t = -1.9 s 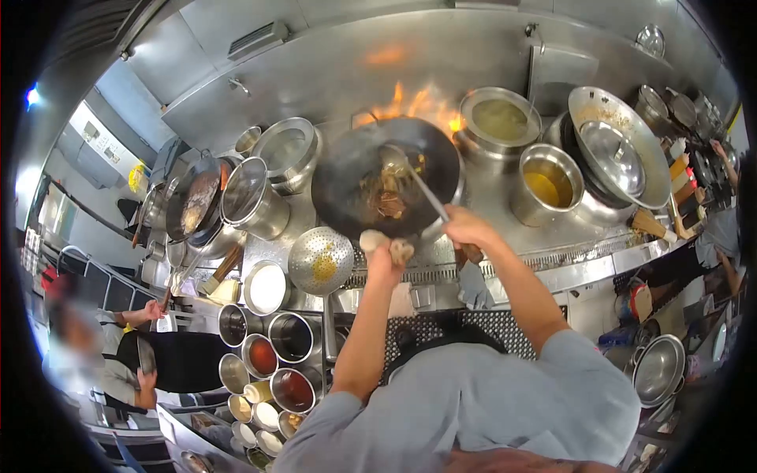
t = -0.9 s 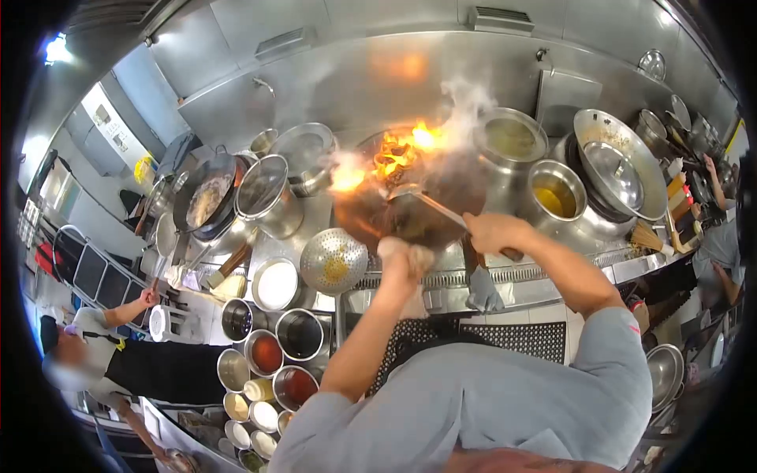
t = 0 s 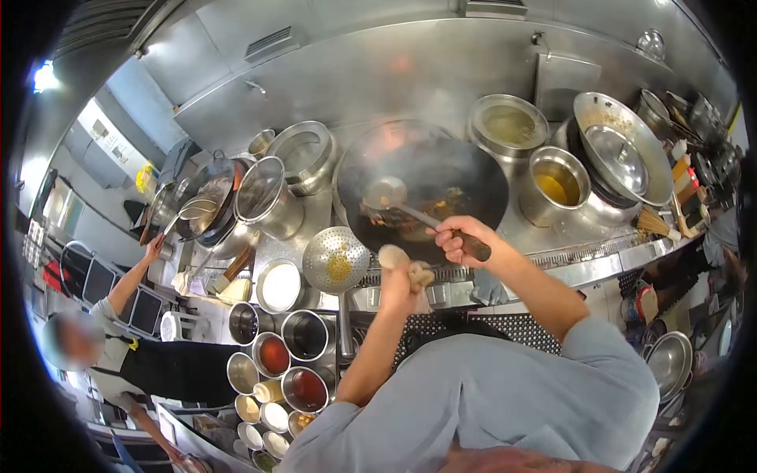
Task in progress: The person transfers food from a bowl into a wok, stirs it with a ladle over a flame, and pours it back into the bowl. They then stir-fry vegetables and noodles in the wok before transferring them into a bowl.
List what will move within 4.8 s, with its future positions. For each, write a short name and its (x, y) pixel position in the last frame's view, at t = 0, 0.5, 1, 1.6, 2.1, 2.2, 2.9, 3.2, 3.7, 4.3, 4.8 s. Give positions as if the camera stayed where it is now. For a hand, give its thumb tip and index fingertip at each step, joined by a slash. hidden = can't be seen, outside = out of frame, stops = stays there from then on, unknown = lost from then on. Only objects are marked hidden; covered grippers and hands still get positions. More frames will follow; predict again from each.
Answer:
black wok: (422, 195) (399, 181) (402, 185) (396, 177) stops
long steel ladle: (414, 213) (431, 200) (398, 201) (451, 186) (402, 237) (399, 284) (418, 428) outside outside outside outside
beige cloth pot holder: (406, 266) (377, 242) (377, 248) (407, 311) (478, 311) (472, 313) outside outside stops
left hand: (407, 260)/(409, 257) (385, 241)/(385, 241) (385, 253)/(363, 243) (405, 306)/(408, 301) (492, 324)/(488, 317) (488, 335)/(483, 320) outside outside outside outside outside
right hand: (443, 226)/(436, 232) (458, 217)/(466, 222) (456, 238)/(433, 234) (490, 238)/(480, 221) (488, 264)/(462, 256) (486, 290)/(460, 287) (464, 398)/(449, 402) (442, 464)/(421, 465) outside outside outside

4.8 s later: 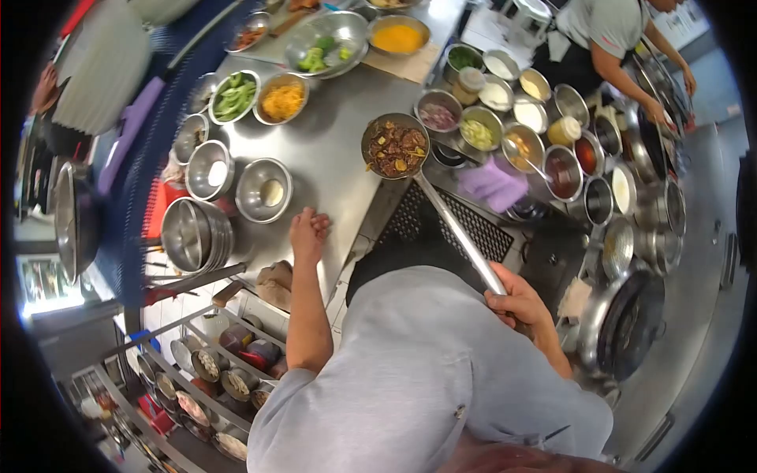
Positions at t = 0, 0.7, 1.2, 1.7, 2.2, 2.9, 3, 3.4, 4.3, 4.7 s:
long steel ladle: (440, 207) (472, 229) (460, 232) (460, 223) (455, 193) (437, 161) (394, 152) (325, 178) (310, 183) (333, 172)
small steel bowl for stir-fried meat: (264, 190) (264, 190) (264, 190) (264, 190) (264, 190) (264, 190) (263, 189) (277, 165) stops
left hand: (306, 208)/(312, 212) (310, 210)/(315, 211) (314, 211)/(318, 213) (315, 214)/(317, 215) (311, 214)/(315, 217) (278, 220)/(284, 223) (270, 214)/(266, 218) (283, 184)/(282, 189) (290, 196)/(335, 175) (311, 194)/(338, 187)
right hand: (491, 304)/(478, 265) (496, 331)/(496, 297) (493, 328)/(487, 298) (489, 315)/(484, 286) (493, 288)/(485, 256) (502, 252)/(487, 217) (483, 238)/(461, 202) (406, 221)/(383, 190) (403, 246)/(381, 204) (401, 260)/(388, 215)

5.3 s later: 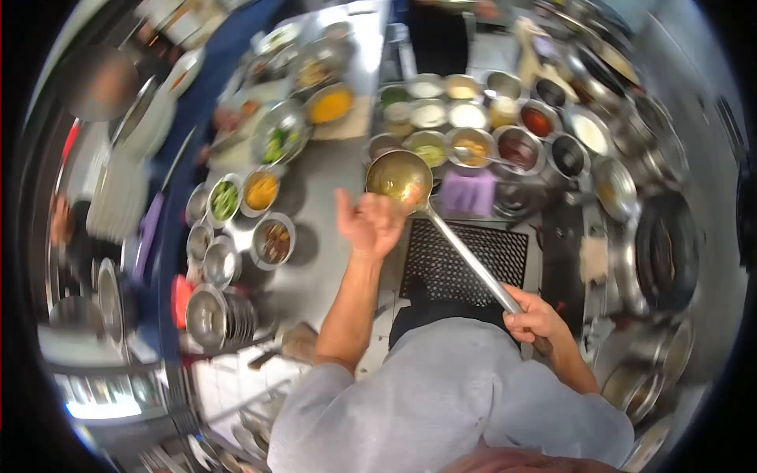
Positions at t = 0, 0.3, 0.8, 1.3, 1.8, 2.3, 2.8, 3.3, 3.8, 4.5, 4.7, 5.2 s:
long steel ladle: (447, 233) (660, 247) (702, 379) (704, 335) (715, 257) (708, 282) (701, 299) (674, 259) hidden hidden hidden hidden
small steel bowl for sliced green vegetables: (224, 200) (224, 200) (224, 200) (224, 200) (224, 200) (224, 200) (224, 200) (224, 200) (224, 200) (224, 200) (224, 200) (242, 189)
left hand: (358, 196)/(385, 227) (631, 236)/(609, 306) (684, 274)/(685, 271) (658, 261)/(655, 255) (670, 267)/(669, 269) (660, 252)/(658, 249) (581, 186)/(576, 188) (421, 241)/(416, 243) (288, 257)/(275, 256) (294, 176)/(276, 170) (283, 150)/(275, 151) (225, 215)/(222, 217)
right hand: (509, 322)/(494, 288) (602, 347)/(608, 317) (666, 402)/(671, 400) (689, 369)/(687, 361) (685, 309)/(683, 309) (673, 253)/(676, 248) (682, 289)/(680, 290) (666, 282)/(661, 288) (603, 220)/(605, 210) (370, 206)/(361, 201) (356, 186)/(347, 182) (378, 191)/(376, 188)

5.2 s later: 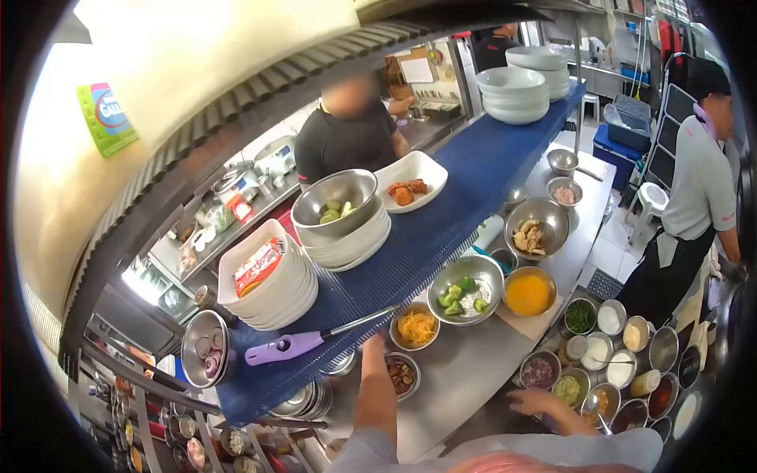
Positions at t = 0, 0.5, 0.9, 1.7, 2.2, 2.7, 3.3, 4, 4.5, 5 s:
small steel bowl for sliced green vegetables: (404, 324) (435, 339) (550, 447) hidden hidden hidden outside (334, 353) stops
left hand: (369, 316)/(363, 313) (413, 366)/(406, 357) (521, 466)/(533, 457) unknown
right hand: (510, 408)/(510, 397) (497, 442)/(499, 429) outside unknown

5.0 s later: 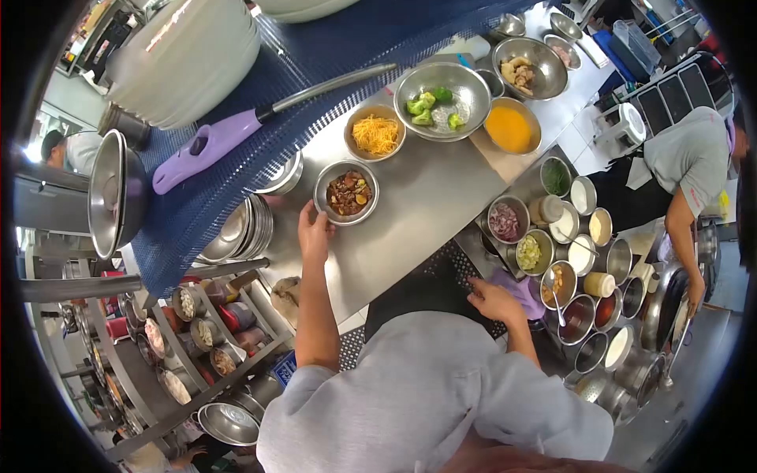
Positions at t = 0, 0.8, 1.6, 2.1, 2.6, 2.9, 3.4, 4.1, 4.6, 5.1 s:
long steel ladle: hidden hidden (546, 464) (546, 464) (546, 464) (546, 464) (549, 468) outside outside outside
small steel bowl for stir-fried meat: (347, 193) (435, 193) (440, 172) (440, 172) (440, 172) (440, 172) (440, 172) hidden hidden hidden
small steel bowl of orange shreds: (375, 134) (375, 134) (382, 228) (380, 219) (380, 219) (380, 219) hidden hidden hidden hidden
left hand: (324, 213)/(315, 202) (409, 218)/(396, 205) (382, 273)/(371, 249) (458, 202)/(455, 191) (477, 252)/(476, 235) (452, 365)/(457, 356) (455, 335)/(451, 329) (569, 442)/(572, 434) (550, 465)/(553, 463) (547, 467)/(550, 465)
right hand: (471, 299)/(473, 281) (489, 295)/(489, 275) (457, 273)/(453, 270) (470, 349)/(466, 351) (430, 376)/(427, 376) (435, 387)/(432, 387) (525, 465)/(525, 465) outside outside outside

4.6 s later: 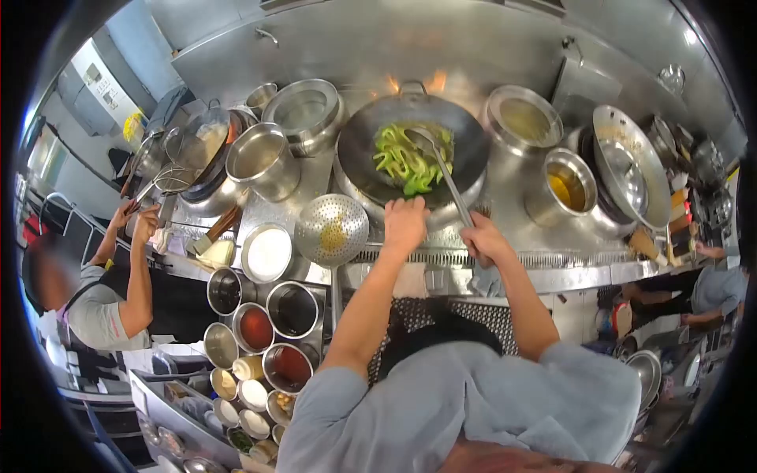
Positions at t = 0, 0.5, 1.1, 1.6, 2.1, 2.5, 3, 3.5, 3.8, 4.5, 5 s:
long steel ladle: (445, 171) (469, 185) (478, 175) (449, 149) (427, 149) (478, 175) (446, 157) (468, 169) (486, 195) (444, 150) (478, 175)
perforated steel skimmer: (331, 231) (331, 231) (330, 228) (327, 215) (348, 125) (402, 153) (403, 164) (398, 155) (431, 160) (376, 151) (416, 152)
left hand: (426, 205)/(419, 203) (432, 206)/(425, 203) (346, 301)/(357, 303) (363, 290)/(347, 286) (371, 208)/(352, 199) (442, 204)/(441, 206) (417, 198)/(411, 203) (425, 199)/(423, 202) (455, 196)/(451, 201) (411, 191)/(405, 192) (421, 189)/(425, 194)
right hand: (461, 230)/(457, 220) (514, 256)/(503, 247) (487, 247)/(487, 234) (476, 216)/(475, 193) (472, 194)/(464, 170) (495, 230)/(494, 216) (479, 215)/(477, 197) (498, 215)/(494, 199) (490, 254)/(489, 241) (470, 193)/(469, 184) (501, 237)/(493, 220)

